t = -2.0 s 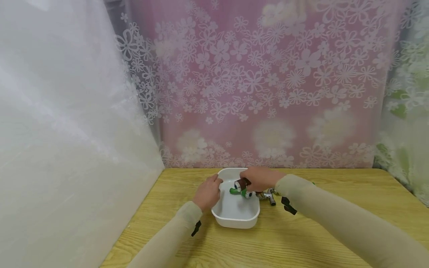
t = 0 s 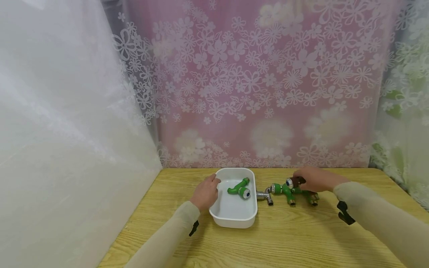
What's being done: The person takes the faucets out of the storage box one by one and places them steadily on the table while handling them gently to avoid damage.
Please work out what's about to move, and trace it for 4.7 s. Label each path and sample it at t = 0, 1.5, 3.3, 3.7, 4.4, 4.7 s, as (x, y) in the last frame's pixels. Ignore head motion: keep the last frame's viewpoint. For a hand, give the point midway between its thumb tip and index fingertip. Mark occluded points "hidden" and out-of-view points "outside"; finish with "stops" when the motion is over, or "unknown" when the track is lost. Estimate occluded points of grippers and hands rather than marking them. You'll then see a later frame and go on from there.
brown faucet: (301, 182) (327, 187) stops
right hand: (300, 186) (325, 189) (324, 186) (309, 182) (272, 177) (261, 178)

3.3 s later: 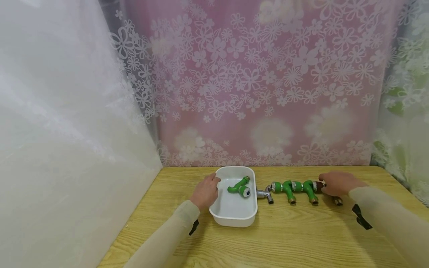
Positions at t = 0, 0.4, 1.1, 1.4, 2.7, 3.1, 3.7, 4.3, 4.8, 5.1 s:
green faucet: (239, 187) (239, 187) (239, 187) (239, 187) (237, 190) (237, 191) (235, 192) (239, 195) stops
right hand: (325, 185) (310, 180) (273, 176) (261, 176) (243, 189) (241, 189) (239, 195) (236, 195) (239, 195) (240, 196)

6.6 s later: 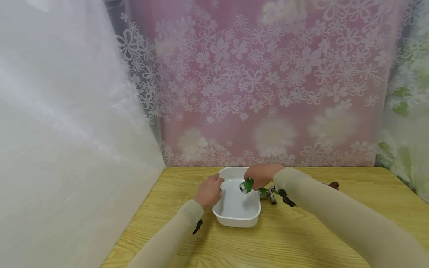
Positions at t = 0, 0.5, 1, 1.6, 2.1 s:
green faucet: (253, 186) (270, 183) (290, 183) (316, 181) hidden
right hand: (254, 188) (271, 185) (290, 182) (314, 181) unknown

